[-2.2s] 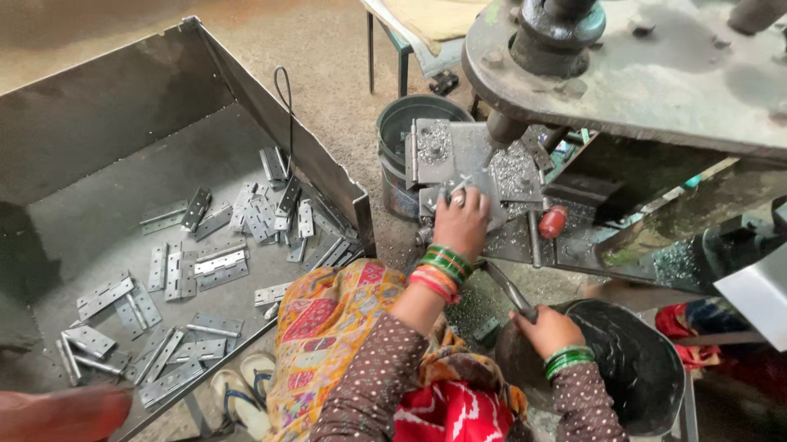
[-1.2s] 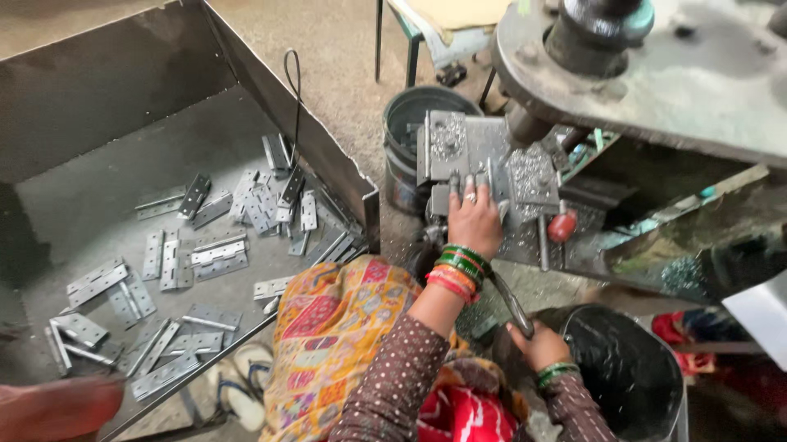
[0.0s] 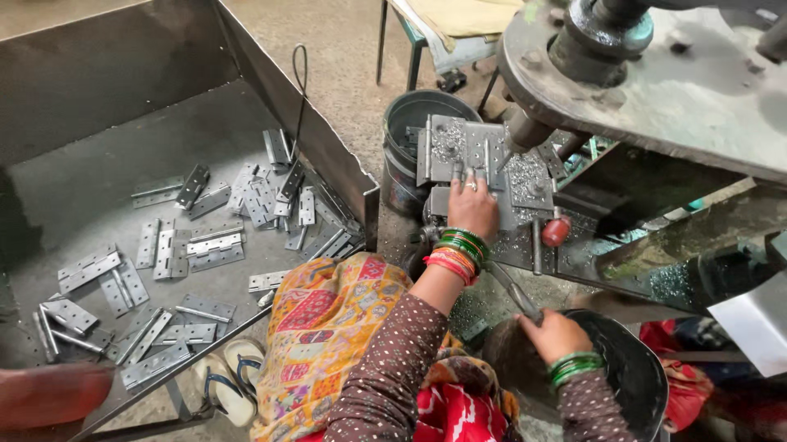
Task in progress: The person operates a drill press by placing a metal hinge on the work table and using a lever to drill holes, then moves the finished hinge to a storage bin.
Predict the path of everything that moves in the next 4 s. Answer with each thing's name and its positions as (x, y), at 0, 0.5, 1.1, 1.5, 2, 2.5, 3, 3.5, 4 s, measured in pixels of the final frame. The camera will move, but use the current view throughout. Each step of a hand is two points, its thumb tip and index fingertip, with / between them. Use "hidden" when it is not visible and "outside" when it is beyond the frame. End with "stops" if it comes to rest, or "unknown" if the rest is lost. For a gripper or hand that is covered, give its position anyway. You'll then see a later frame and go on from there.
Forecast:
drill press feed lever: (516, 293) (514, 297) (526, 286) (538, 302) (522, 296) (517, 299) (509, 305) stops
steel butt hinge: (484, 162) (487, 150) (493, 152) (493, 152) (493, 152) (493, 152) (495, 140) (496, 139) (494, 130)
steel butt hinge: (290, 182) (290, 182) (290, 182) (277, 177) (371, 160) (500, 213) (494, 186) (493, 184) (493, 173)
left hand: (492, 202)/(485, 196) (493, 188)/(483, 184) (372, 232)/(365, 203) (300, 185)/(294, 181) (367, 200)/(365, 191) (496, 246)/(487, 221) (495, 220)/(488, 201) (497, 222)/(490, 211) (496, 207)/(490, 202)
right hand: (518, 319)/(541, 327) (513, 326)/(534, 334) (532, 315)/(548, 325) (534, 327)/(552, 337) (524, 318)/(542, 332) (521, 322)/(544, 332) (509, 332)/(533, 350) (503, 332)/(518, 336) (505, 332)/(520, 341)

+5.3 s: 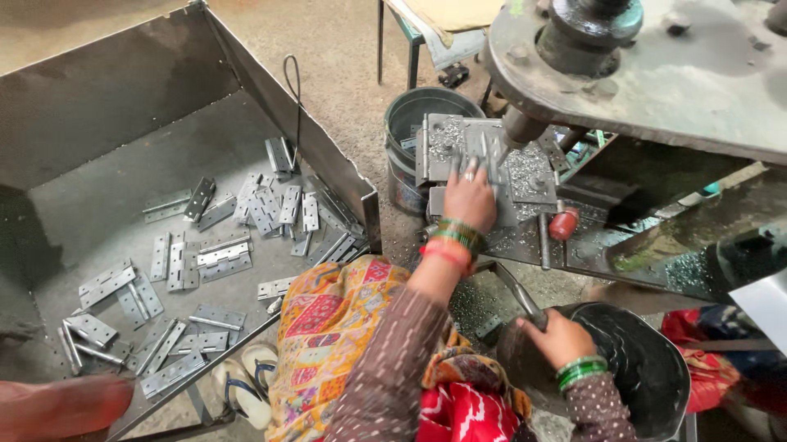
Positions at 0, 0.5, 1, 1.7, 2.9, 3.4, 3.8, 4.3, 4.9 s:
steel butt hinge: (483, 152) (493, 190) (471, 180) (485, 174) (485, 138) (485, 143) (487, 136) stops
left hand: (488, 198)/(488, 193) (514, 214)/(509, 214) (490, 207)/(457, 184) (494, 211)/(490, 201) (489, 181)/(484, 183) (488, 192)/(486, 189) (491, 184)/(488, 182) (494, 176)/(487, 167) (439, 192)/(438, 175)
right hand: (521, 323)/(542, 329) (519, 317)/(544, 319) (523, 316)/(550, 321) (514, 317)/(533, 319) (523, 318)/(544, 331) (530, 310)/(554, 318) (521, 315)/(538, 324) (527, 308)/(556, 310) (522, 320)/(553, 331)

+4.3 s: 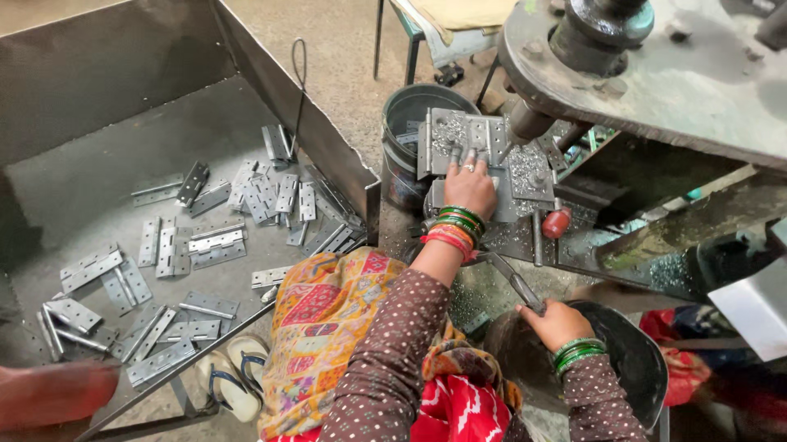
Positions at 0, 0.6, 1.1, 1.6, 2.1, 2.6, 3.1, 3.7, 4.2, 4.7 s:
drill press feed lever: (519, 285) (511, 294) (529, 283) (534, 283) (532, 283) (532, 283) (533, 281) (519, 290) (528, 290) (536, 279)
steel butt hinge: (306, 201) (306, 201) (310, 199) (309, 195) (317, 209) (307, 215) (311, 212) (402, 151) (474, 190) (467, 193)
left hand: (492, 178)/(485, 170) (441, 190)/(440, 174) (326, 218)/(314, 215) (322, 214)/(302, 209) (307, 222)/(308, 224) (305, 228)/(298, 226) (299, 229)/(296, 221) (392, 183)/(381, 162) (458, 223)/(459, 199) (452, 213)/(448, 201)
right hand: (518, 308)/(545, 311) (512, 320)/(541, 332) (538, 310)/(560, 324) (544, 312)/(564, 328) (539, 311)/(557, 326) (539, 310)/(559, 326) (540, 307)/(559, 322) (522, 313)/(538, 327) (527, 312)/(551, 325) (535, 310)/(557, 292)

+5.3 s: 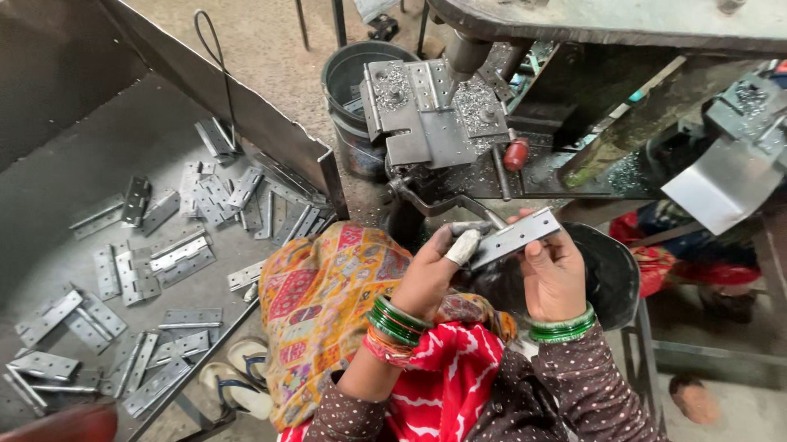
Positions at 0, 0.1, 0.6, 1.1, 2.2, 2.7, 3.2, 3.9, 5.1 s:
drill press feed lever: (487, 215) (487, 215) (487, 215) (487, 215) (487, 215) (487, 215) (503, 224) (494, 226) (485, 243)
steel butt hinge: (432, 86) (432, 86) (432, 86) (432, 86) (432, 86) (432, 86) (432, 86) (431, 68) hidden
steel butt hinge: (513, 237) (518, 233) (520, 237) (516, 235) (512, 238) (467, 186) (446, 130) (438, 113) (431, 85)
left hand: (469, 239)/(479, 226) (484, 245)/(488, 227) (493, 266)/(485, 236) (482, 260)/(472, 236) (473, 249)/(458, 222) (473, 225)/(478, 209) (455, 164)/(445, 152) (449, 158)/(443, 146) (436, 128)/(434, 126)
right hand: (532, 246)/(528, 213) (535, 240)/(534, 214) (539, 236)/(538, 215) (523, 244)/(523, 218) (546, 237)/(531, 224) (542, 239)/(525, 228) (506, 251)/(533, 254) (500, 259)/(514, 263) (488, 273)/(508, 281)

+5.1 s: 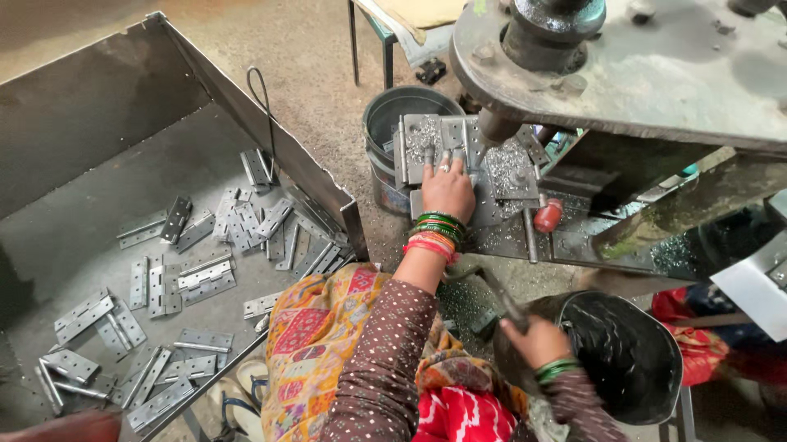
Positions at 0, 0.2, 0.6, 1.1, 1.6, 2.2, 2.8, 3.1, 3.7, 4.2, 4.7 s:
drill press feed lever: (504, 298) (502, 298) (515, 286) (514, 286) (513, 285) (504, 294) stops
steel butt hinge: (462, 139) (460, 134) (479, 208) (474, 184) (478, 195) (466, 176) (465, 159) (467, 166) (463, 158) (462, 155) (463, 150)
left hand: (464, 180)/(461, 177) (468, 180)/(463, 179) (488, 245)/(483, 226) (489, 199)/(484, 192) (495, 224)/(472, 214) (481, 198)/(467, 187) (478, 188)/(467, 191) (477, 198)/(465, 198) (465, 203)/(467, 196) (466, 200)/(464, 197) (469, 192)/(462, 186)
right hand: (505, 327)/(526, 337) (505, 319)/(523, 322) (511, 311)/(538, 316) (512, 311)/(539, 320) (512, 310)/(536, 318) (505, 318)/(521, 322) (503, 315)/(528, 327) (506, 314)/(528, 323) (512, 311)/(534, 320) (511, 312)/(532, 318) (508, 316)/(533, 326)

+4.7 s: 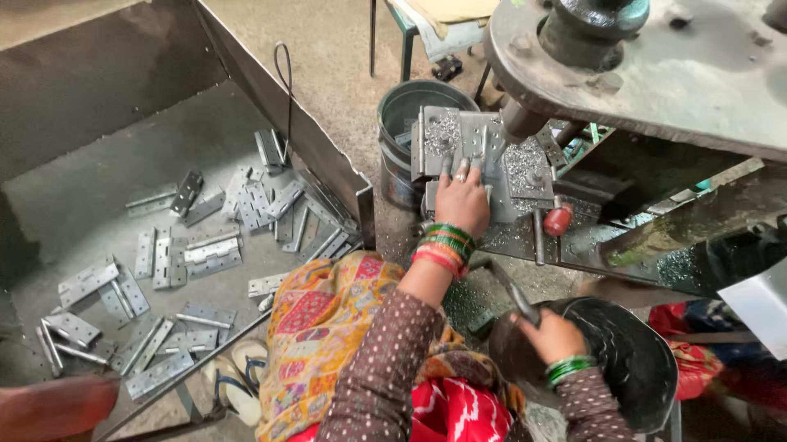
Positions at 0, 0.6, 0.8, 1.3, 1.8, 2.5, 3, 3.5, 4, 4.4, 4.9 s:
drill press feed lever: (514, 292) (513, 293) (530, 281) (547, 283) (527, 288) (520, 286) (505, 298) (503, 300) (502, 301) (509, 296) (517, 287)
steel butt hinge: (483, 146) (483, 137) (483, 137) (483, 137) (483, 137) (483, 137) (481, 127) (478, 118) hidden hidden hidden
steel butt hinge: (284, 199) (284, 199) (284, 199) (277, 181) (311, 190) (492, 195) (482, 173) (481, 160) (477, 147) (479, 133) (486, 180)
left hand: (486, 188)/(479, 182) (440, 221)/(441, 202) (328, 217)/(313, 199) (290, 199)/(288, 190) (306, 206)/(304, 201) (499, 240)/(489, 225) (488, 204)/(481, 192) (490, 188)/(479, 186) (484, 183)/(473, 184) (477, 176)/(475, 175) (494, 229)/(489, 221)
right hand: (514, 317)/(538, 329) (511, 322)/(541, 331) (537, 313)/(560, 317) (549, 316)/(571, 327) (528, 312)/(551, 317) (523, 309)/(547, 309) (506, 319)/(524, 321) (501, 322)/(522, 328) (501, 324)/(520, 333) (507, 316)/(526, 324) (516, 309)/(542, 318)

